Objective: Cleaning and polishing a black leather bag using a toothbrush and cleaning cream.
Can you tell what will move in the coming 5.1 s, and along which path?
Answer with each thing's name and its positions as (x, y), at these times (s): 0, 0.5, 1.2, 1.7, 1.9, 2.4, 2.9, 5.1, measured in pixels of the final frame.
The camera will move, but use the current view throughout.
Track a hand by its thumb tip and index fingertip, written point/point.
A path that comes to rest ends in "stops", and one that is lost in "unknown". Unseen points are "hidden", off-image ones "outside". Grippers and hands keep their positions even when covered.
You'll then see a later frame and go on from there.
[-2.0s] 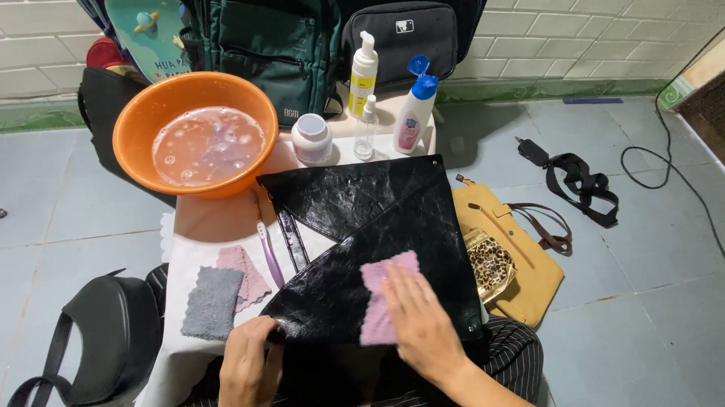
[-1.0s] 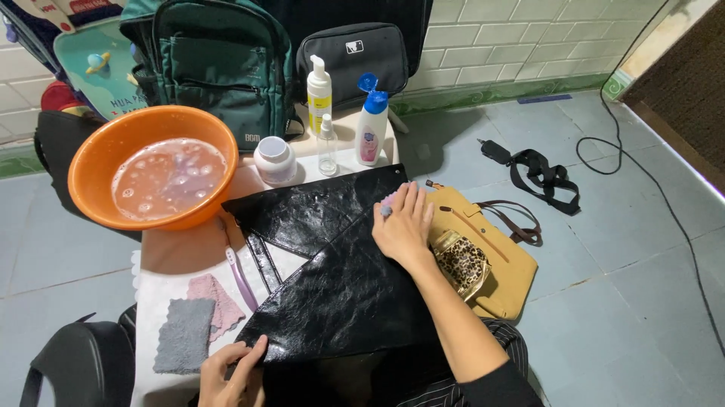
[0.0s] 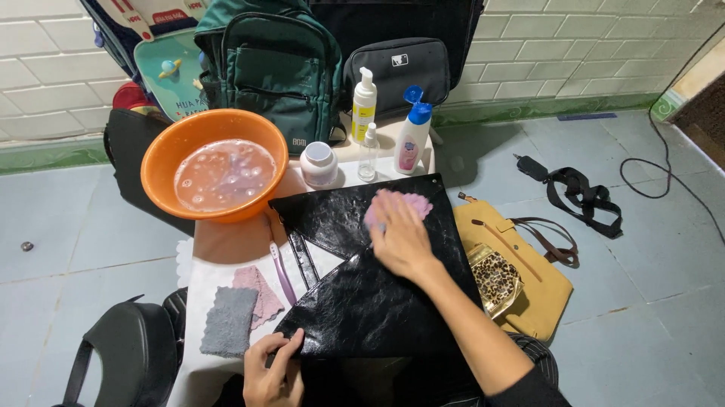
pink and grey wiping cloth: (397, 210) (376, 302) (510, 349) (397, 348) (348, 314) (288, 317) (233, 266) (234, 266)
white cream jar: (318, 164) (318, 164) (318, 164) (318, 164) (318, 164) (318, 164) (318, 164) (347, 221)
left hand: (291, 368)/(301, 337) (285, 369)/(298, 339) (291, 370)/(301, 342) (378, 373)/(378, 350) (308, 352)/(320, 351) (231, 330)/(256, 325) (206, 256)/(201, 251) (359, 240)/(341, 194)
right hand: (374, 225)/(377, 196) (349, 355)/(349, 296) (533, 362)/(507, 318) (410, 327)/(372, 330) (363, 308)/(354, 287) (298, 295)/(292, 284) (355, 352)/(337, 329) unknown

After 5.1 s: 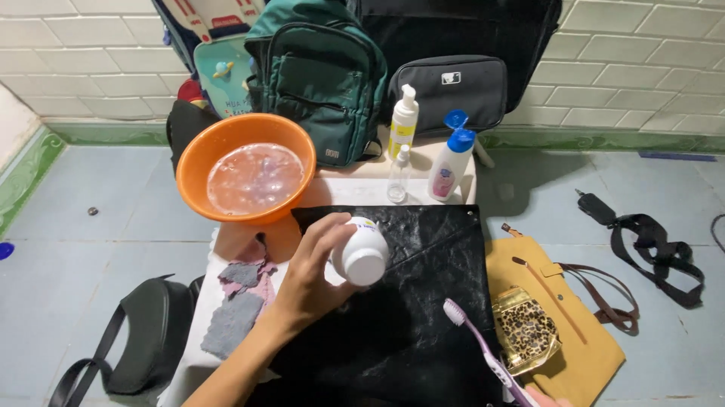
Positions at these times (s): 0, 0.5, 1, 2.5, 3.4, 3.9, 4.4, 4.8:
white cream jar: (359, 250) (346, 285) (319, 294) (297, 348) (275, 339) (292, 341) (287, 344) (281, 346)
purple and white toothbrush: hidden (375, 334) (402, 361) (341, 398) outside (348, 403) outside outside
left hand: (369, 272)/(354, 223) (346, 308)/(342, 265) (338, 304)/(295, 278) (255, 347)/(322, 293) (238, 346)/(291, 281) (256, 343)/(309, 293) (245, 346)/(304, 292) (241, 343)/(303, 295)

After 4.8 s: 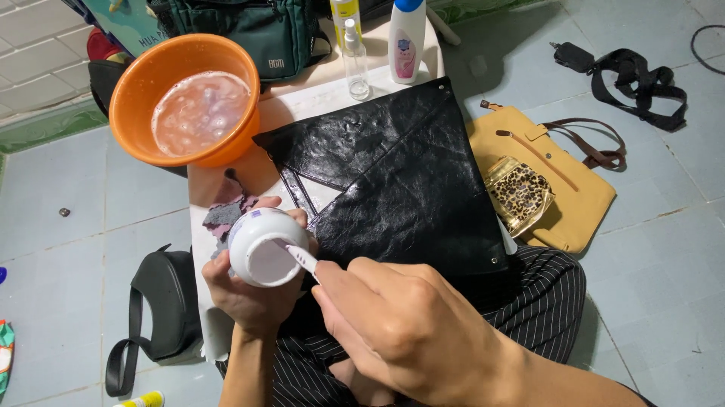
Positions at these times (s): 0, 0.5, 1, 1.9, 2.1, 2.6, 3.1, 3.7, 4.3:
white cream jar: (268, 246) (273, 248) (277, 250) (256, 231) (258, 232) (261, 231) (287, 231) (286, 232) (264, 224)
purple and white toothbrush: (315, 269) (333, 285) (333, 281) (427, 191) (451, 206) (442, 250) (351, 266) (353, 249) (394, 151)
left hand: (225, 252)/(276, 197) (232, 255)/(278, 198) (239, 254)/(283, 203) (223, 236)/(252, 200) (223, 234)/(254, 199) (230, 231)/(256, 194) (253, 233)/(289, 191) (255, 244)/(279, 191) (249, 243)/(250, 200)
right hand: (329, 313)/(313, 284) (342, 309)/(338, 304) (335, 302)/(348, 304) (440, 209)/(431, 193) (465, 231)/(455, 212) (448, 270)/(449, 261) (358, 283)/(354, 267) (358, 248)/(365, 256) (402, 156)/(403, 160)

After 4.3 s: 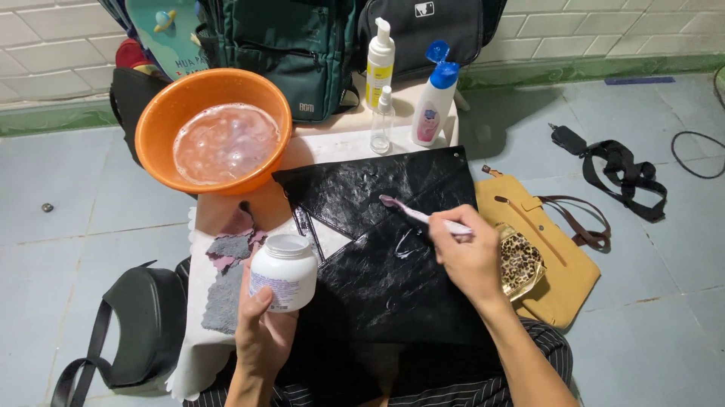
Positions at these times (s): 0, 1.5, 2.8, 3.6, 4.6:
white cream jar: (283, 272) (324, 134) (324, 134) (324, 134) (364, 198)
purple and white toothbrush: (425, 218) (479, 269) (339, 315) (475, 296) (461, 293)
left hand: (270, 295)/(271, 244) (348, 171)/(309, 131) (323, 361)/(334, 360) (386, 285)/(368, 251) (368, 221)/(365, 177)
right hand: (433, 224)/(432, 228) (483, 287)/(486, 285) outside/(378, 370) (485, 327)/(485, 306) (481, 322)/(480, 306)

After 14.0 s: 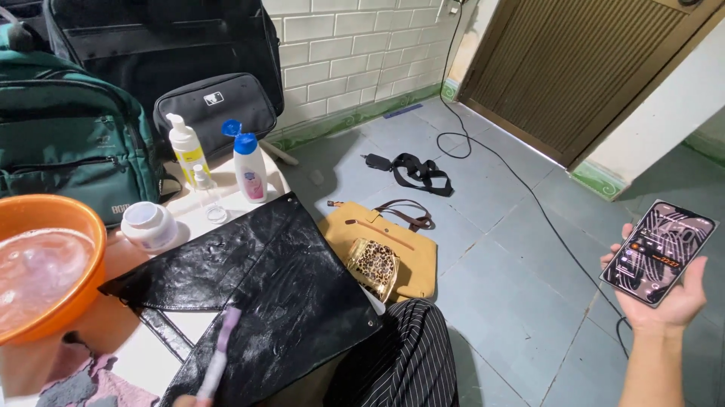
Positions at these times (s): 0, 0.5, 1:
smartphone: (659, 252) (684, 274) hidden
right hand: (702, 259)/(661, 218) outside/(689, 238) (650, 247)/(639, 209)

